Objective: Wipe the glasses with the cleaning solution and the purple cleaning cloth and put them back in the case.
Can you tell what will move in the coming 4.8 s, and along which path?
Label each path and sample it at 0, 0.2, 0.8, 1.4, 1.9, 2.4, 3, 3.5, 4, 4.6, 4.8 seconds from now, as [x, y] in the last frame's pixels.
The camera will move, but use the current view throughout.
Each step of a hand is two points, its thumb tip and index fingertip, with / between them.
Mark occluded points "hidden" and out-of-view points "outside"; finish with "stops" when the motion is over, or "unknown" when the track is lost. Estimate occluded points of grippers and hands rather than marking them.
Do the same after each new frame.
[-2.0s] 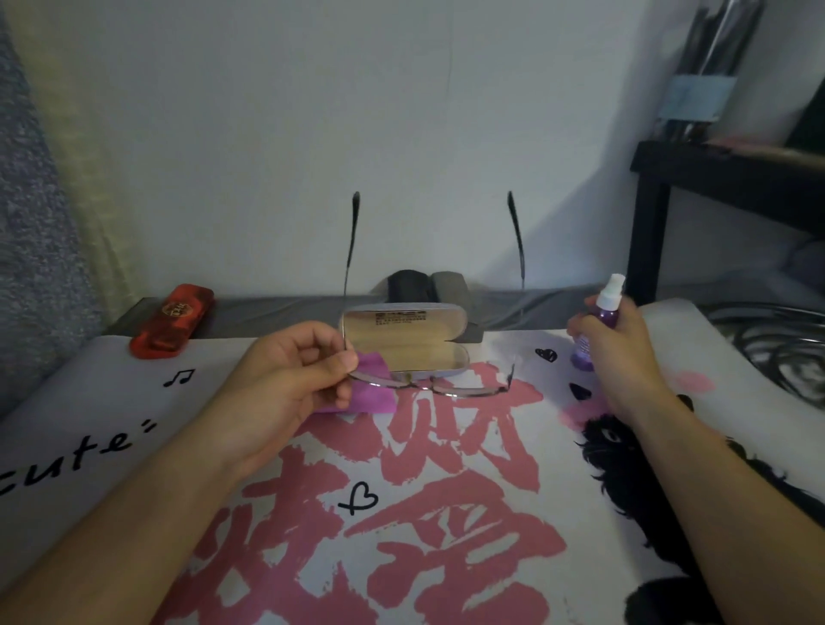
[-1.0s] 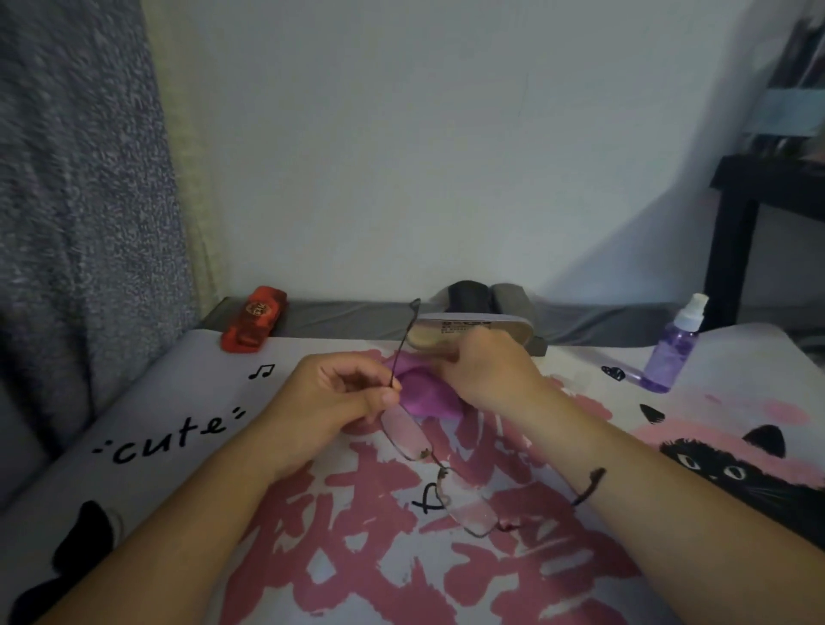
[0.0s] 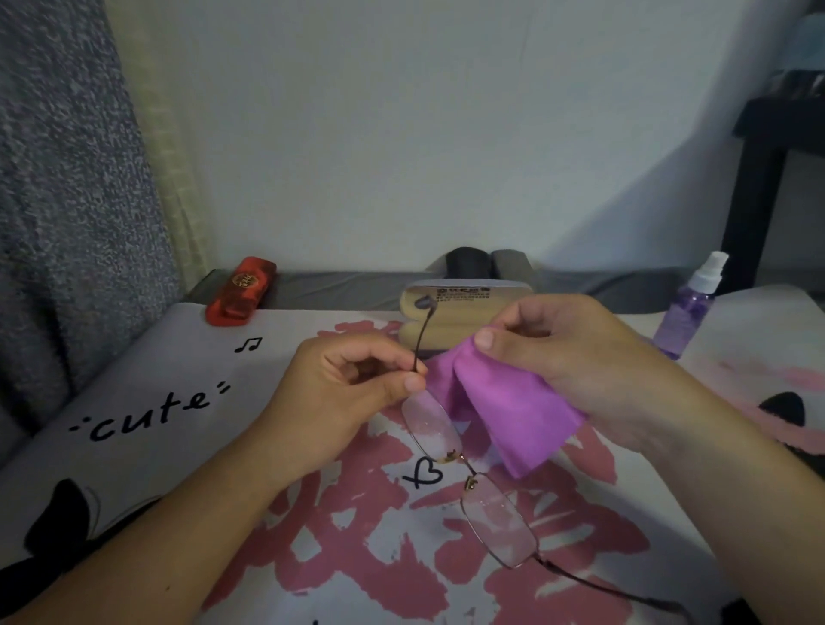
metal-framed glasses: [468, 468] [476, 469] [481, 464] [485, 488] [479, 483] [477, 491] [481, 468] [448, 483] [461, 476] [444, 424] [445, 426]
purple cleaning cloth: [505, 406] [483, 425] [412, 431] [428, 467] [411, 472] [428, 468] [429, 472] [393, 456] [413, 466] [517, 282] [482, 374]
left hand: [422, 383]/[427, 370] [435, 384]/[435, 372] [428, 378]/[428, 364] [446, 389]/[436, 388] [436, 387]/[433, 386] [438, 386]/[434, 390] [433, 373]/[433, 375] [425, 368]/[419, 374] [429, 366]/[428, 372] [403, 339]/[408, 343] [396, 337]/[406, 341]
right hand: [470, 335]/[479, 349] [451, 346]/[466, 376] [456, 411]/[424, 381] [408, 431]/[400, 421] [430, 436]/[411, 435] [407, 422]/[400, 425] [403, 403]/[402, 425] [417, 423]/[396, 432] [395, 400]/[394, 425] [555, 278]/[526, 264] [505, 357]/[483, 383]

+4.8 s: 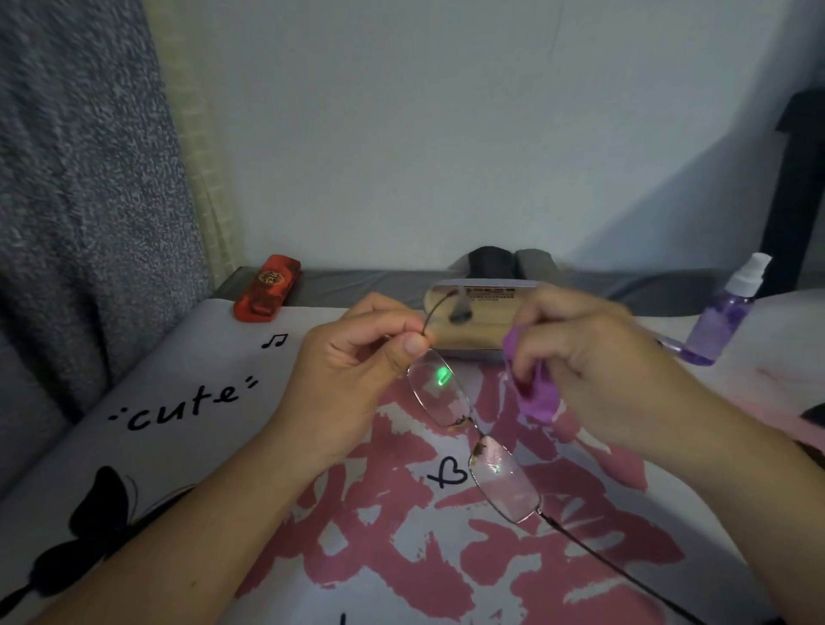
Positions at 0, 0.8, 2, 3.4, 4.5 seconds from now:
metal-framed glasses: [474, 427] [465, 443] [477, 462] [462, 457] [489, 460]
purple cleaning cloth: [531, 378] [438, 417] [429, 438] [436, 447] [441, 432]
left hand: [425, 337]/[435, 341] [431, 337]/[437, 332] [445, 355]/[452, 357] [438, 350]/[444, 345] [453, 365]/[454, 373]
right hand: [533, 359]/[510, 384] [462, 395]/[465, 400] [431, 420]/[460, 392] [445, 431]/[421, 418] [427, 414]/[428, 336]

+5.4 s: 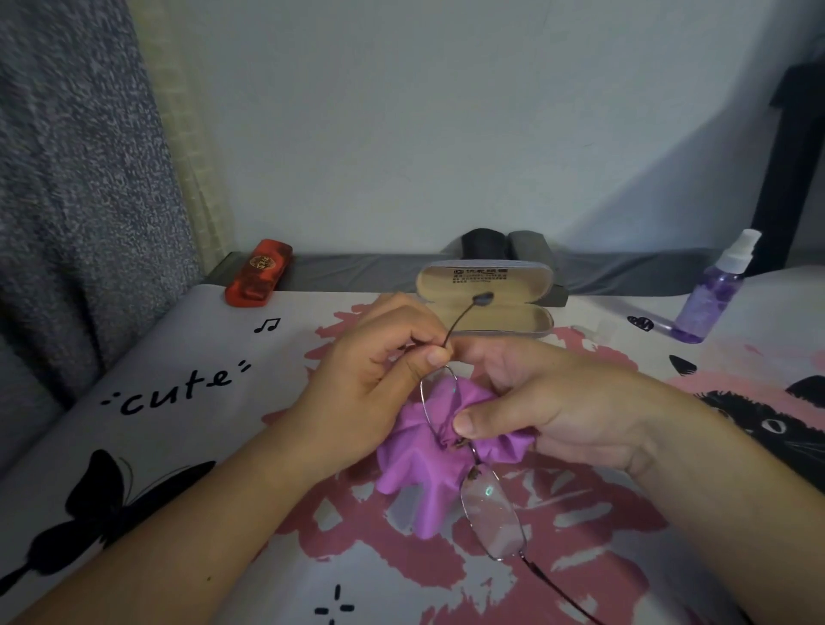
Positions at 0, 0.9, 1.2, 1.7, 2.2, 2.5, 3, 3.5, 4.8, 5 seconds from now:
metal-framed glasses: [473, 452] [437, 348] [441, 362] [439, 367] [443, 368] [439, 367] [433, 353] [446, 378] [434, 352] [436, 368]
purple cleaning cloth: [441, 445] [525, 369] [477, 421] [462, 431] [459, 434] [452, 429] [463, 413] [455, 432] [452, 398] [455, 408]
left hand: [440, 340]/[439, 355] [362, 279]/[375, 290] [370, 287]/[382, 296] [382, 287]/[385, 299] [383, 291]/[387, 298] [376, 292]/[383, 304] [362, 279]/[366, 286] [392, 291]/[399, 298] [363, 283]/[370, 288] [371, 288]/[378, 295]
right hand: [447, 431]/[403, 373] [530, 349]/[494, 307] [498, 417]/[450, 371] [470, 426]/[437, 390] [472, 450]/[433, 383] [458, 432]/[429, 364] [463, 383]/[432, 341] [464, 442]/[416, 368] [457, 361]/[432, 330] [452, 390]/[425, 340]

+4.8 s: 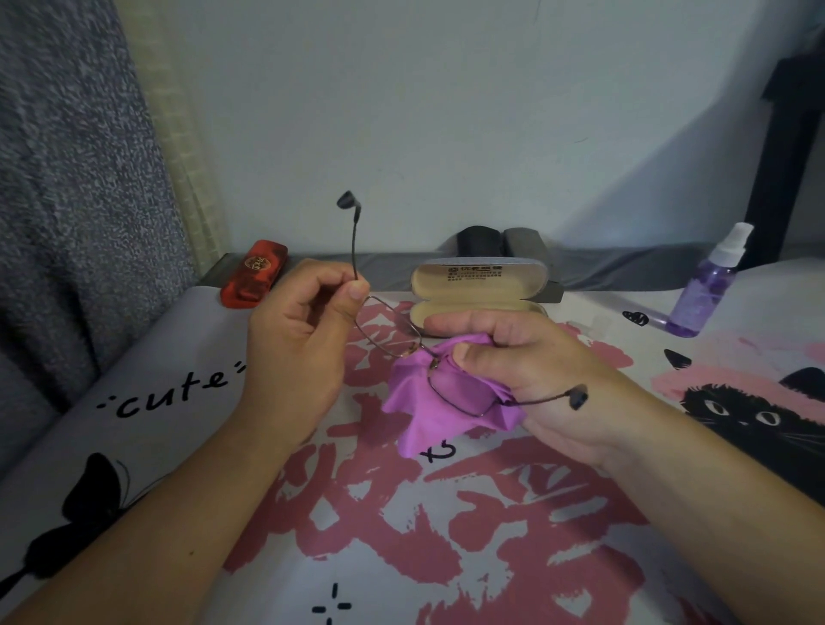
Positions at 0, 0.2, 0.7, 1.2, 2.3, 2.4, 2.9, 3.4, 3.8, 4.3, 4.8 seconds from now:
metal-framed glasses: [428, 350] [431, 366] [430, 365] [426, 348] [434, 380] [438, 377] [429, 328] [434, 362] [449, 380] [437, 364] [420, 348]
purple cleaning cloth: [447, 396] [450, 406] [439, 417] [449, 389] [427, 420] [429, 415] [487, 336] [543, 302] [524, 325] [476, 314] [461, 388]
left hand: [356, 282]/[363, 287] [365, 287]/[371, 294] [366, 291]/[373, 297] [352, 279]/[360, 287] [383, 293]/[391, 301] [385, 296]/[391, 305] [347, 278]/[358, 284] [362, 284]/[369, 285] [383, 298]/[389, 301] [364, 286]/[373, 293] [345, 286]/[360, 294]
right hand: [452, 359]/[427, 328] [446, 388]/[419, 339] [436, 386]/[420, 342] [461, 349]/[436, 325] [427, 420]/[408, 350] [437, 414]/[414, 345] [487, 326]/[483, 298] [517, 280]/[535, 286] [520, 254]/[520, 284] [525, 279]/[489, 306] [460, 359]/[443, 382]

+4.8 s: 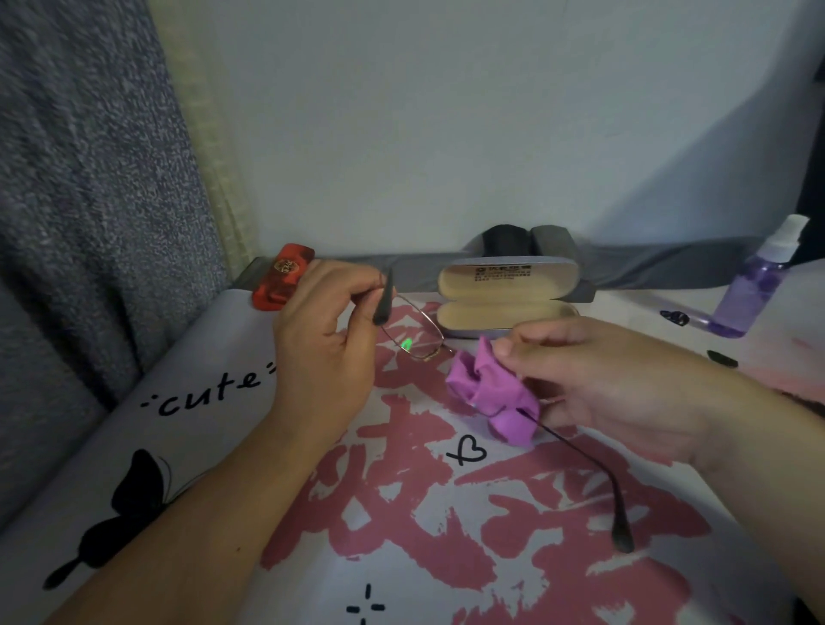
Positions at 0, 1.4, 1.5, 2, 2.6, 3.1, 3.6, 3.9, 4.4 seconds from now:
metal-framed glasses: [450, 349] [453, 359] [455, 363] [457, 367] [454, 361] [456, 364] [449, 358] [457, 364] [496, 443]
purple cleaning cloth: [492, 390] [469, 432] [474, 440] [458, 432] [459, 422] [459, 432] [459, 416] [485, 443] [477, 403]
left hand: [375, 288]/[389, 296] [391, 292]/[398, 298] [394, 292]/[402, 301] [402, 300]/[409, 309] [397, 292]/[401, 298] [395, 294]/[401, 303] [384, 284]/[390, 292] [390, 290]/[399, 298] [463, 339]/[474, 342]
right hand: [491, 360]/[474, 384] [473, 420]/[456, 422] [461, 407]/[481, 444] [482, 421]/[433, 407] [467, 408]/[434, 396] [471, 392]/[457, 419] [468, 376]/[460, 401] [457, 392]/[459, 421] [470, 365]/[450, 383]

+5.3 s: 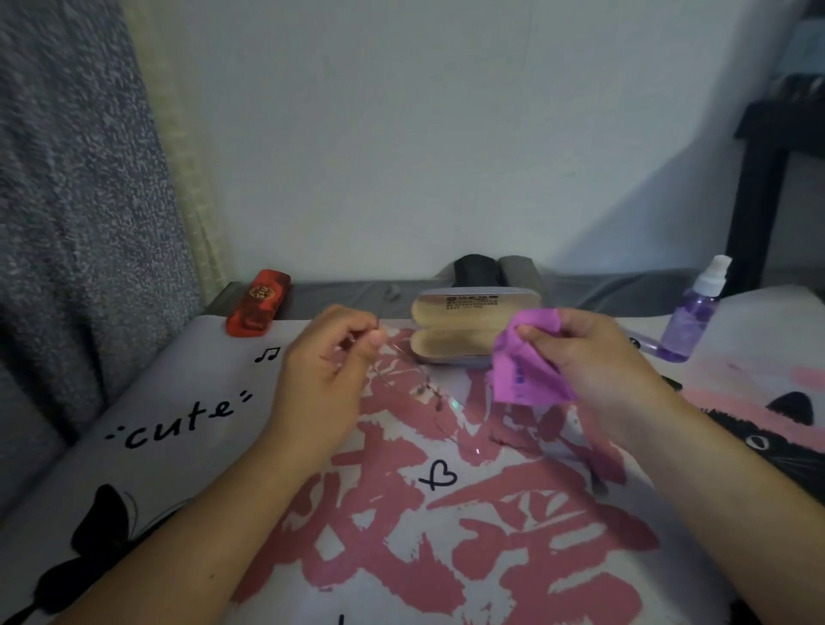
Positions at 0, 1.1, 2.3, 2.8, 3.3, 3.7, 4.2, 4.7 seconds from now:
metal-framed glasses: [440, 397] [489, 400] [516, 420] stops
purple cleaning cloth: [528, 361] [581, 324] [477, 208] [437, 254] [488, 279] [451, 301] [464, 261] [485, 254]
left hand: [382, 325]/[386, 339] [435, 367]/[436, 371] [465, 177]/[482, 194] [440, 182]/[443, 211] [425, 182]/[427, 215] [467, 255]/[457, 252] [401, 213]/[434, 237] [414, 220]/[418, 192]
right hand: [516, 327]/[498, 339] [593, 293]/[573, 296] [502, 178]/[487, 173] [481, 242]/[474, 247] [486, 234]/[497, 250] [463, 234]/[460, 255] [518, 222]/[498, 225] [532, 195]/[535, 208]

